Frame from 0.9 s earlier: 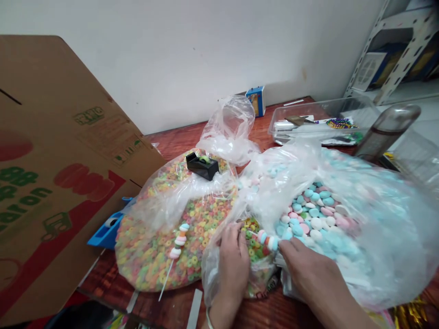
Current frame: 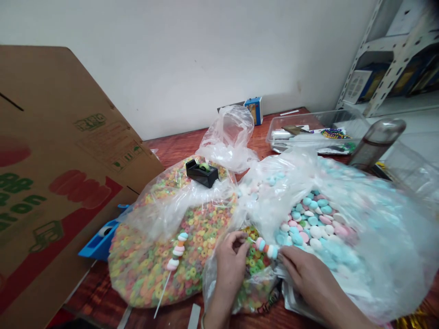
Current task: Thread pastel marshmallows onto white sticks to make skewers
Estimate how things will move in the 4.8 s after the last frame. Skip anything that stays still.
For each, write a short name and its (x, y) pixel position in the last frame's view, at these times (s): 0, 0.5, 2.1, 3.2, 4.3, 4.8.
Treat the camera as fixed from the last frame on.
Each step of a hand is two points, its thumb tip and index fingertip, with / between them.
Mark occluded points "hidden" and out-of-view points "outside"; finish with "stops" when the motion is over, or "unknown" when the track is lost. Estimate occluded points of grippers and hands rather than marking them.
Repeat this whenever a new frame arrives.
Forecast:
marshmallow skewer with pink, blue and white pieces: (268, 249) (280, 249) (323, 210) (313, 214) (321, 251) (322, 252)
left hand: (249, 243)/(249, 237) (260, 239)/(255, 233) (302, 207)/(301, 201) (297, 234)/(289, 224) (298, 227)/(291, 219) (299, 228)/(291, 219)
right hand: (281, 255)/(282, 267) (295, 263)/(293, 270) (317, 224)/(310, 230) (318, 229)/(317, 233) (332, 276)/(325, 290) unknown

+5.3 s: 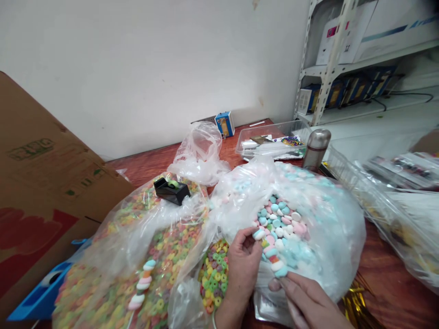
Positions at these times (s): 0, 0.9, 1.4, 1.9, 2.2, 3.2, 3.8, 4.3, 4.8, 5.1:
marshmallow skewer with pink, blue and white pieces: (274, 259) (259, 266) (176, 313) (125, 275) (113, 297) stops
white skewer stick with blue marshmallows and green rings: hidden hidden hidden hidden hidden (262, 269) (267, 304) (297, 245) (284, 216) (282, 228)
blue and white marshmallow: (259, 235) (251, 244) (170, 284) (128, 270) (123, 276) stops
left hand: (264, 241)/(260, 231) (238, 234)/(247, 241) (164, 273)/(175, 274) (133, 267)/(127, 266) (203, 275)/(206, 268) (253, 262)/(254, 262) (253, 268)/(268, 280) (264, 248)/(272, 243) (267, 248)/(270, 243) (273, 244)/(272, 238)
right hand: (279, 276)/(276, 297) (265, 292)/(259, 275) outside (288, 279)/(278, 285) (283, 279)/(278, 285) (279, 283)/(269, 271) (276, 319)/outside (298, 257)/(289, 250) (283, 221)/(277, 220) (280, 230)/(279, 232)

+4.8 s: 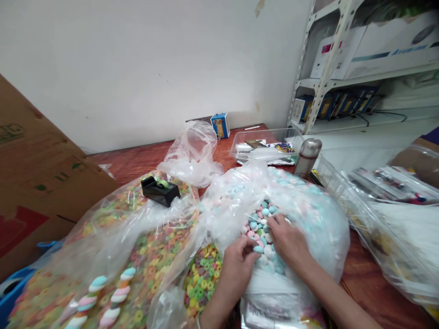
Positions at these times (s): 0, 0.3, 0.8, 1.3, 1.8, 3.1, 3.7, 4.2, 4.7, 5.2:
white skewer stick with blue marshmallows and green rings: (274, 222) (273, 234) (276, 242) (268, 254) (269, 259) (233, 282) (241, 278) (243, 277) (252, 262) (270, 261)
blue marshmallow: (258, 249) (261, 245) (262, 245) (252, 237) (260, 244) (231, 280) (241, 275) (245, 278) (251, 262) (270, 261)
green cereal ring: hidden hidden hidden hidden hidden hidden hidden (237, 272) (247, 254) (267, 229)
left hand: (257, 255)/(260, 249) (263, 251)/(263, 245) (267, 251)/(262, 240) (259, 242)/(252, 235) (263, 252)/(261, 241) (218, 280)/(221, 274) (221, 282)/(225, 284) (227, 261)/(227, 262) (243, 248)/(240, 247) (268, 250)/(272, 248)
right hand: (273, 227)/(267, 226) (271, 237)/(270, 239) (270, 245)/(267, 247) (286, 283)/(272, 264) (283, 283)/(271, 266) (255, 296)/(242, 296) (260, 289)/(255, 297) (261, 293)/(257, 301) (266, 282)/(255, 270) (276, 274)/(265, 275)

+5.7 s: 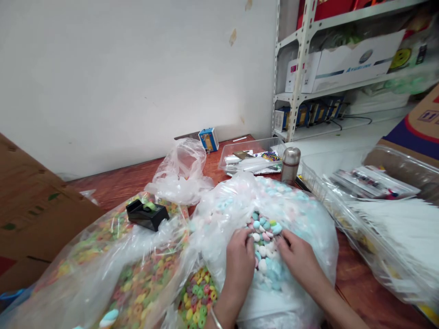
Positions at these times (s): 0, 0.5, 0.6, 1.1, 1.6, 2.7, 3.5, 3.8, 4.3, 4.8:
white skewer stick with blue marshmallows and green rings: (275, 228) (266, 223) (271, 229) (272, 236) (269, 270) (259, 272) (237, 311) (239, 315) (242, 314) (237, 314)
blue marshmallow: (276, 229) (267, 223) (271, 230) (273, 237) (272, 272) (260, 274) (242, 313) (245, 317) (248, 318) (244, 320)
green cereal ring: (273, 222) (263, 217) (269, 222) (270, 229) (266, 263) hidden (235, 308) (238, 313) (241, 312) (236, 313)
blue and white marshmallow: hidden hidden hidden (260, 245) (249, 240) (255, 263) (228, 305) (230, 310) (234, 306) (228, 306)
left hand: (251, 239)/(257, 231) (253, 230)/(254, 224) (255, 233)/(255, 226) (265, 250)/(260, 241) (256, 246)/(249, 238) (253, 279)/(256, 256) (210, 294)/(208, 296) (222, 306)/(218, 309) (204, 301)/(209, 291) (208, 296)/(207, 295)
right hand: (278, 237)/(279, 248) (266, 232)/(264, 235) (266, 237)/(262, 237) (264, 244)/(258, 238) (280, 286)/(279, 303) (264, 278)/(266, 294) (252, 327)/outside outside outside outside

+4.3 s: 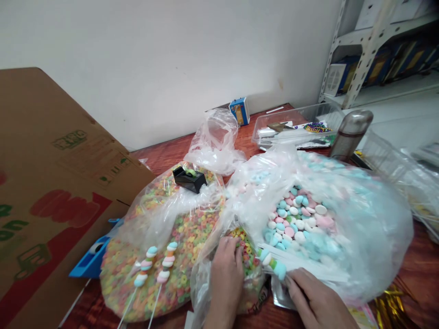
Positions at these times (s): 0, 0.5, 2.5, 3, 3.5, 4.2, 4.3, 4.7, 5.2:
white skewer stick with blue marshmallows and green rings: (274, 265) (269, 264) hidden (295, 269) (286, 268) (299, 250) (308, 244) (331, 233) (306, 246)
blue marshmallow: (280, 270) (276, 270) hidden (300, 276) (289, 271) (304, 256) (313, 250) (336, 241) (313, 252)
green cereal ring: (273, 263) (268, 263) hidden (292, 268) (295, 258) (298, 249) (308, 242) (331, 232) (306, 245)
blue and white marshmallow: (266, 258) (261, 257) hidden (286, 257) (289, 250) (292, 242) (301, 234) (326, 224) (299, 237)
left hand: (240, 248)/(244, 242) (244, 245)/(242, 245) (233, 149)/(229, 148) (278, 240)/(291, 245) (276, 247)/(290, 257) (229, 236)/(229, 231) (243, 231)/(244, 227) (295, 200)/(306, 194) (240, 242)/(245, 244)

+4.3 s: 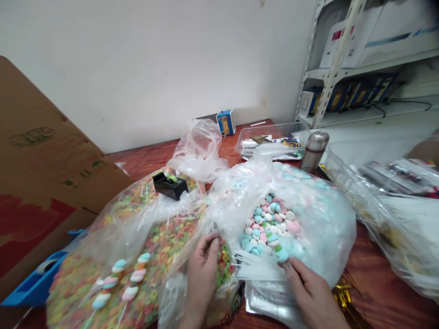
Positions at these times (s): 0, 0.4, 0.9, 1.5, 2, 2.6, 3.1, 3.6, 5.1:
white skewer stick with blue marshmallows and green rings: (279, 249) (299, 238) (278, 251) (254, 267) (256, 258) (296, 205) (285, 201) (274, 210) hidden
blue marshmallow: (283, 255) (302, 245) (283, 258) (260, 271) (260, 264) (298, 210) (290, 205) (279, 214) hidden
green cereal ring: (279, 248) (299, 237) (278, 251) (254, 266) (256, 258) (296, 205) (286, 201) (275, 210) hidden
blue and white marshmallow: (274, 240) (294, 230) (272, 243) (248, 260) (250, 251) (293, 198) (282, 196) (270, 205) hidden
blue and white marshmallow: hidden hidden hidden hidden hidden hidden hidden (281, 228) (262, 223)
left hand: (220, 239)/(222, 235) (270, 208)/(279, 202) (217, 250)/(223, 253) (220, 245)/(222, 244) (243, 241)/(240, 242) (271, 206)/(276, 200) (277, 213)/(282, 211) (285, 231)/(278, 226) (268, 229)/(262, 219)
right hand: (285, 265)/(286, 280) (302, 256)/(301, 267) (286, 274)/(284, 275) (264, 284)/(265, 296) (268, 276)/(260, 279) (296, 221)/(291, 226) (296, 217)/(293, 220) (288, 225)/(287, 226) unknown

